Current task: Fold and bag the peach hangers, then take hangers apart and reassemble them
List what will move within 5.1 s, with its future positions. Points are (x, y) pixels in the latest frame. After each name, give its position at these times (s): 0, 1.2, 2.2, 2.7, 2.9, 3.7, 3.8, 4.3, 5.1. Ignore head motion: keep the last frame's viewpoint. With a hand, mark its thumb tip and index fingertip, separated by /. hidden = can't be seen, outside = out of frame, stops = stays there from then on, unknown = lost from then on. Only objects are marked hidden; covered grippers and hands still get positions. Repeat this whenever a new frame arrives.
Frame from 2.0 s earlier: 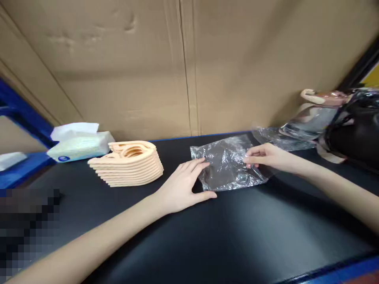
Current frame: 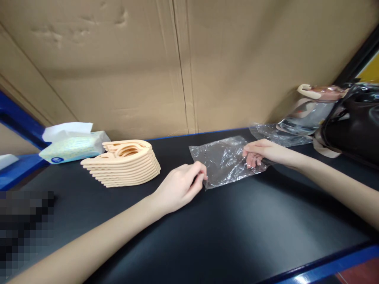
clear plastic bag: (226, 162) (226, 163) (241, 183) (237, 186) (234, 184) (236, 195) (236, 194) (236, 194) (227, 195)
left hand: (202, 176)/(207, 179) (208, 175)/(202, 168) (219, 224)/(208, 163) (215, 223)/(201, 164) (211, 207)/(201, 166) (208, 241)/(202, 171) (209, 243)/(203, 170) (212, 224)/(205, 168) (199, 187)/(194, 161)
right hand: (241, 149)/(246, 157) (244, 153)/(245, 164) (241, 149)/(245, 154) (241, 167)/(227, 158) (238, 176)/(222, 157) unknown

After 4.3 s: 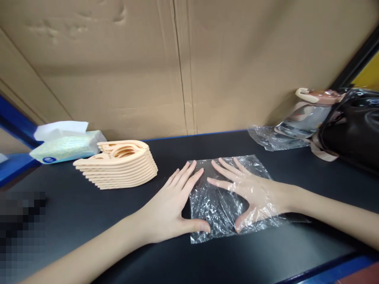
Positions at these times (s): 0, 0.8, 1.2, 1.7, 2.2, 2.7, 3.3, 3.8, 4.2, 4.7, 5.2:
clear plastic bag: (235, 197) (225, 199) (223, 197) (219, 203) stops
peach folding hanger: (117, 151) (117, 151) (117, 151) (117, 151) (117, 151) (118, 152) (221, 165) (224, 169) (226, 161) stops
left hand: (210, 230)/(203, 170) (197, 190)/(192, 163) (199, 189)/(194, 165) (216, 200)/(217, 151) (124, 150)/(117, 124) (109, 162)/(117, 143) (211, 178)/(213, 151) (229, 198)/(220, 146) (224, 186)/(220, 144) (216, 177)/(223, 142) (212, 177)/(222, 142)
right hand: (236, 227)/(208, 180) (264, 204)/(231, 169) (260, 203)/(231, 162) (251, 192)/(230, 164) (244, 174)/(233, 164) (243, 171)/(231, 158) (244, 164)/(243, 168) (244, 163)/(251, 174) (244, 155)/(248, 167) (244, 157)/(254, 167) (245, 158)/(256, 167)

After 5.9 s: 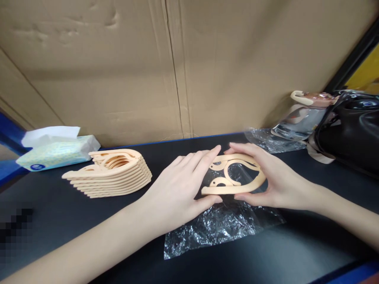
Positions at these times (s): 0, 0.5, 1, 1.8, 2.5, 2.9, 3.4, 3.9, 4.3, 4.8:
peach folding hanger: (235, 174) (257, 166) (251, 169) (250, 172) (244, 173) (233, 183) (223, 183) (202, 182) (197, 185) (194, 184)
left hand: (221, 199)/(219, 150) (199, 201)/(192, 166) (202, 206)/(194, 173) unknown
right hand: (236, 196)/(230, 145) (263, 179)/(243, 151) (253, 183)/(236, 156) (259, 186)/(235, 154) (248, 186)/(232, 157) (240, 203)/(229, 177) (246, 194)/(231, 168) (223, 186)/(224, 173) (226, 188)/(215, 167) (223, 181)/(215, 168)

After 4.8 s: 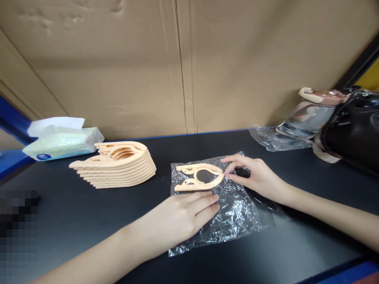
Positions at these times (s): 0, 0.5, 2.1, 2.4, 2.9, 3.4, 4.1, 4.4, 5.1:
peach folding hanger: (114, 155) (114, 155) (167, 145) (219, 174) (217, 173) (219, 169) (217, 169) (227, 174) (261, 155)
left hand: (201, 212)/(219, 207) (202, 213)/(221, 207) (188, 176)/(173, 138) (222, 196)/(215, 155) (218, 199)/(207, 152) (212, 190)/(204, 153) (212, 188)/(204, 155) (222, 198)/(213, 158) (187, 189)/(190, 171)
right hand: (228, 176)/(220, 163) (229, 176)/(221, 163) (246, 157)/(234, 161) (244, 163)/(245, 176) (238, 165)/(240, 178) (240, 159)/(246, 172) (239, 172)/(230, 156) (235, 197)/(226, 151) (264, 166)/(248, 136)

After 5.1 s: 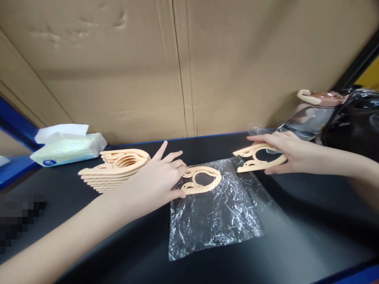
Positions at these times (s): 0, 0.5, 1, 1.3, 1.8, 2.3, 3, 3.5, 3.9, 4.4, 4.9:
clear plastic bag: (216, 207) (215, 207) (233, 216) (234, 216) (235, 216) (231, 215) (230, 211) (228, 214) (227, 214) (224, 214) (216, 207)
peach folding hanger: (199, 180) (199, 180) (207, 185) (207, 185) (207, 186) (207, 188) (207, 188) (206, 189) (205, 189) (202, 186) (201, 182)
peach folding hanger: (261, 158) (247, 172) (239, 176) (225, 181) (219, 182) (209, 184) (207, 183) (206, 184) (205, 185) (202, 182) (202, 178)
left hand: (188, 192)/(190, 175) (175, 177)/(188, 179) (175, 178)/(195, 183) (174, 174)/(186, 181) (183, 173)/(179, 182) (180, 173)/(181, 181) (189, 176)/(186, 181) (179, 176)/(188, 179) (183, 175)/(187, 180) (183, 170)/(192, 165) (197, 197)/(205, 175)
right hand: (264, 169)/(248, 139) (256, 186)/(235, 152) (254, 193)/(232, 152) (242, 197)/(227, 147) (245, 187)/(235, 141) (232, 190)/(224, 149) (230, 190)/(222, 154) (231, 191)/(221, 155) (225, 192)/(218, 156) (224, 190)/(218, 158) (228, 180)/(219, 155)

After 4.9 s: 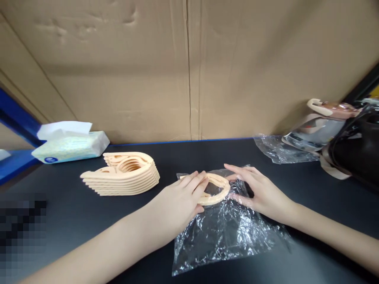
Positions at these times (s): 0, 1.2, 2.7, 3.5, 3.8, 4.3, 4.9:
clear plastic bag: (222, 221) (217, 217) (225, 235) stops
peach folding hanger: (206, 192) (200, 188) (200, 191) hidden hidden hidden hidden
peach folding hanger: (207, 188) (199, 184) (222, 194) stops
peach folding hanger: (123, 166) (123, 166) (123, 166) (229, 200) (230, 199) (228, 197) (227, 194)
left hand: (201, 207)/(210, 184) (215, 229)/(210, 182) (133, 173)/(134, 153) (227, 214)/(234, 174) (232, 229)/(231, 172) (228, 231)/(226, 168) (220, 212)/(222, 167)
right hand: (234, 191)/(225, 165) (229, 213)/(213, 177) (231, 215)/(216, 180) (245, 198)/(240, 200) (246, 199)/(244, 204) (244, 196)/(243, 204) (244, 193)/(240, 198)

